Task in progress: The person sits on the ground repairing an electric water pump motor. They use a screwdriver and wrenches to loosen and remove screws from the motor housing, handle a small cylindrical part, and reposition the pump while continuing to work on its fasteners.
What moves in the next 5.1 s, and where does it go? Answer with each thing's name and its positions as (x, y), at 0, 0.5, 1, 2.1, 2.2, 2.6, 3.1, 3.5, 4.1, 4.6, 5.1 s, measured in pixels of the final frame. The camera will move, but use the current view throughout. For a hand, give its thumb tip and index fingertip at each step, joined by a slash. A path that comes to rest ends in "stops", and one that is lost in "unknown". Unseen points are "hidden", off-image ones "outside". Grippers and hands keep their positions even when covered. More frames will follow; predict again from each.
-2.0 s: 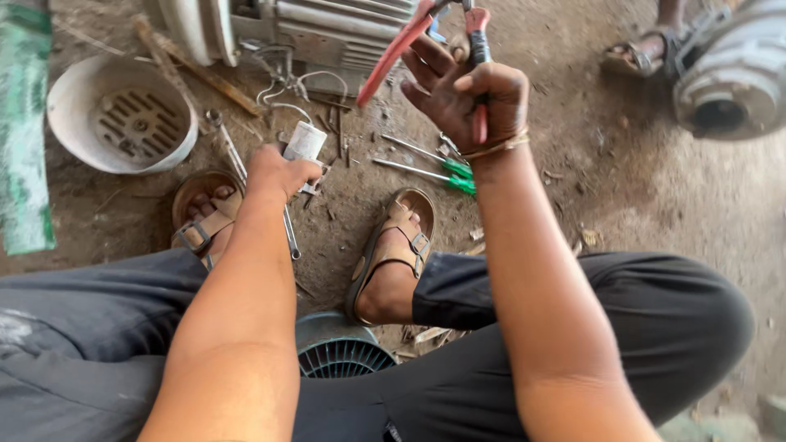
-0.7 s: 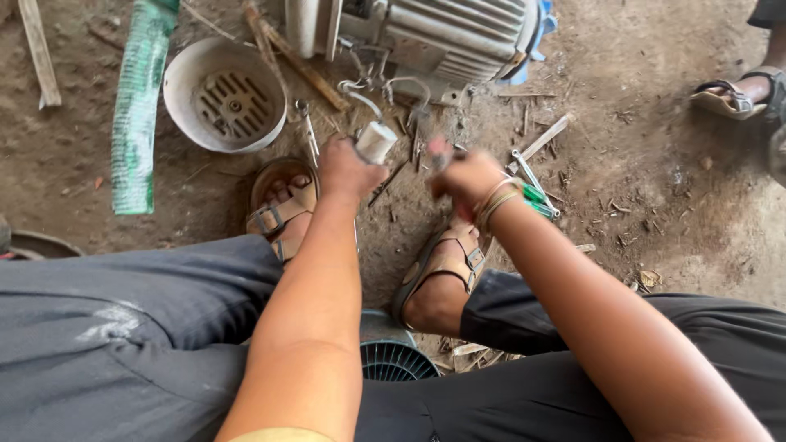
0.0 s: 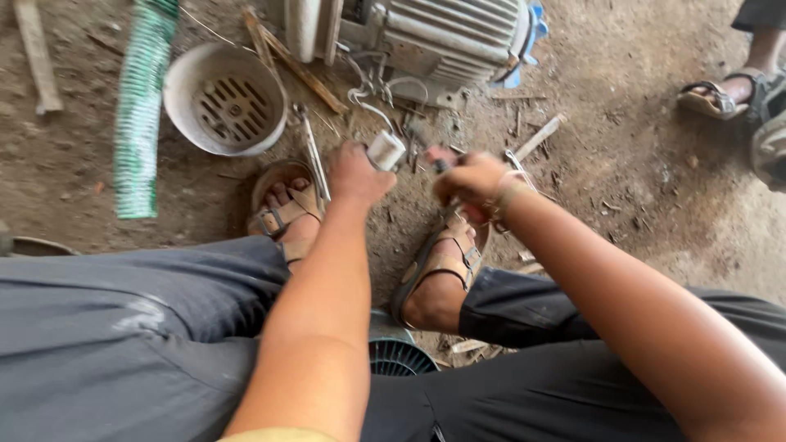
red-handled pliers: (437, 162) (495, 115) (531, 73) (517, 93) (560, 67) (481, 145) (523, 164) stops
white cylindrical capacitor with metal bracket: (386, 151) (392, 146) (387, 145) (383, 156) (381, 155) (380, 151) (386, 155) (402, 118) (392, 81) (385, 95) (390, 111)
left hand: (396, 172)/(375, 150) (394, 169)/(371, 149) (394, 171)/(373, 154) (383, 176)/(361, 157) (385, 177)/(364, 160) (397, 159)/(376, 160) (382, 131)/(392, 145) (413, 127)/(404, 137) (399, 90)/(396, 90) (404, 115)/(384, 117) (401, 134)/(372, 131)
right hand: (445, 171)/(450, 168) (473, 143)/(478, 152) (480, 123)/(491, 123) (490, 142)/(471, 121) (500, 110)/(498, 97) (477, 183)/(492, 158) (422, 182)/(428, 190) (423, 139)/(429, 110) (419, 91)/(420, 71) (410, 123)/(407, 117) (435, 103)/(442, 104)

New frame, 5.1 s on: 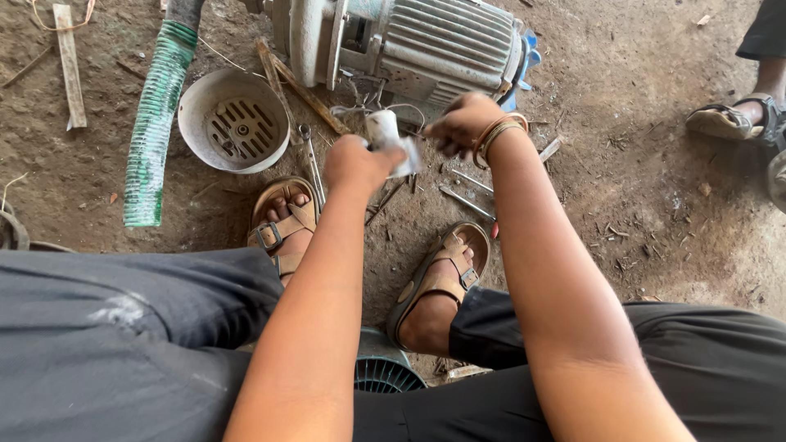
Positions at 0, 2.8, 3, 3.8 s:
white cylindrical capacitor with metal bracket: (388, 135) hidden hidden (437, 49)
left hand: (398, 157)/(371, 154) (421, 114)/(418, 104) (417, 114)/(417, 110) (394, 124)/(408, 119)

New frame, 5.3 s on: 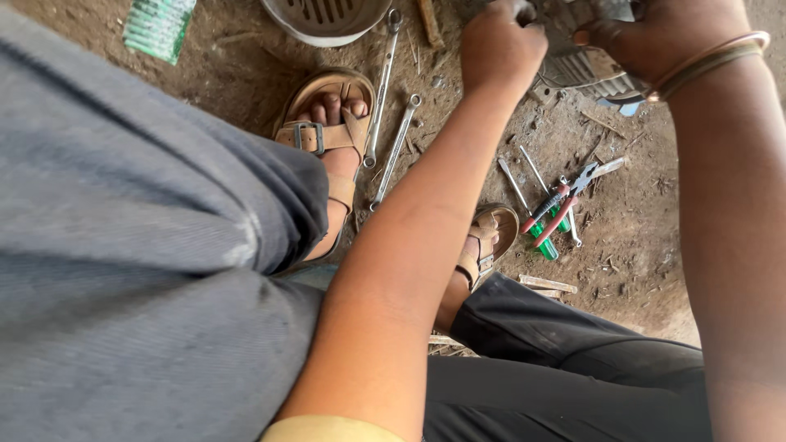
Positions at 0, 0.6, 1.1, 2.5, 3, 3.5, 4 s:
white cylindrical capacitor with metal bracket: (604, 15) (609, 34) (608, 46) (559, 49) (563, 51) (557, 58) (565, 51)
left hand: (528, 34)/(530, 24) (544, 28)/(554, 11) (552, 30)/(551, 29) (485, 55)/(507, 27) (501, 50)/(513, 28) (498, 52)/(514, 26) (493, 45)/(504, 30)
right hand: (584, 40)/(608, 3) (615, 38)/outside (607, 70)/(618, 28) (557, 93)/(587, 21) (558, 98)/(595, 26) (554, 102)/(590, 33) (559, 98)/(597, 23)

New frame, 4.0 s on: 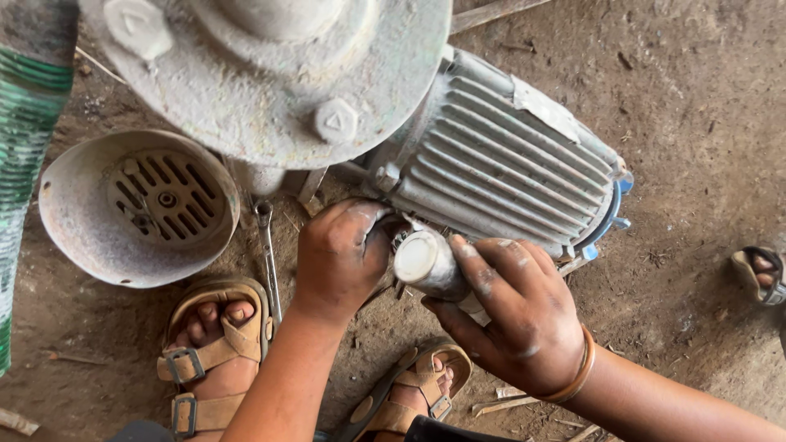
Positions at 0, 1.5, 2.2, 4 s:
white cylindrical capacitor with metal bracket: (429, 263) (491, 190) (483, 204) (513, 198)
left hand: (374, 224)/(383, 206) (441, 202)/(439, 170) (447, 185)/(446, 189) (446, 179)/(447, 179)
right hand: (438, 307)/(453, 239) (496, 215)/(495, 161) (489, 229)/(483, 175) (515, 207)/(526, 176)

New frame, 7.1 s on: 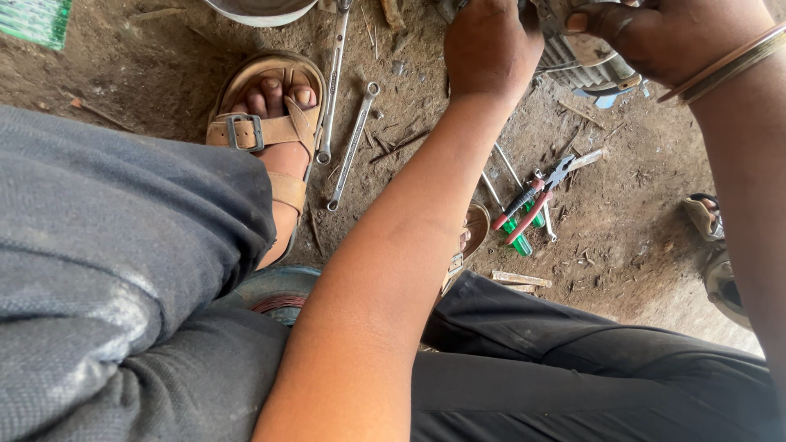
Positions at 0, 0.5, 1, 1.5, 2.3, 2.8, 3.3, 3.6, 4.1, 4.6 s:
left hand: (528, 15)/(514, 2) (537, 1)/outside (526, 11)/outside (532, 7)/outside (529, 10)/(517, 6) (530, 13)/outside outside/(511, 5) outside/(513, 8) outside/(517, 14) outside/(511, 1)

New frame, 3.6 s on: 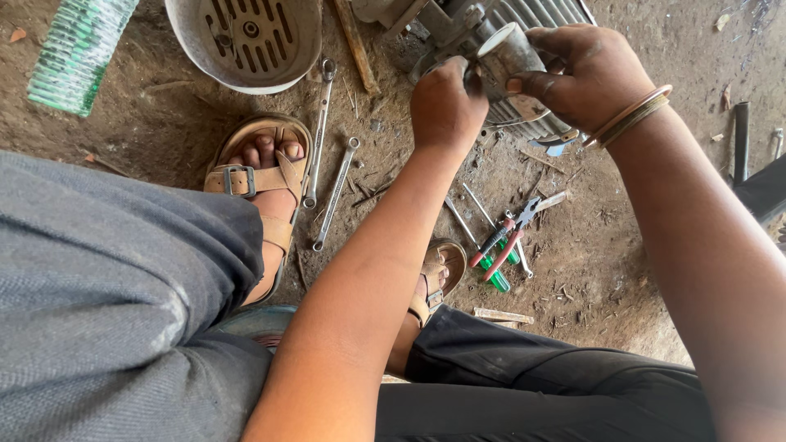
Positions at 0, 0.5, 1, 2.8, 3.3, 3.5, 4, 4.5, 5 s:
white cylindrical capacitor with metal bracket: (512, 64) (513, 65) (511, 64) (521, 58) (513, 82) (506, 78) (501, 68) (503, 79) (504, 91)
left hand: (485, 70)/(471, 80) (482, 67)/(475, 84) (477, 72)/(468, 75) (484, 76)/(507, 30) (476, 70)/(510, 43) (462, 72)/(470, 57) (454, 55)/(480, 30) unknown
right hand: (515, 91)/(528, 40) (515, 92)/(527, 39) (513, 92)/(524, 41) (500, 83)/(500, 52) (580, 232)/(598, 233) (481, 409)/(493, 404) (382, 330)/(383, 324) (385, 268)/(381, 260) (453, 253)/(456, 252)

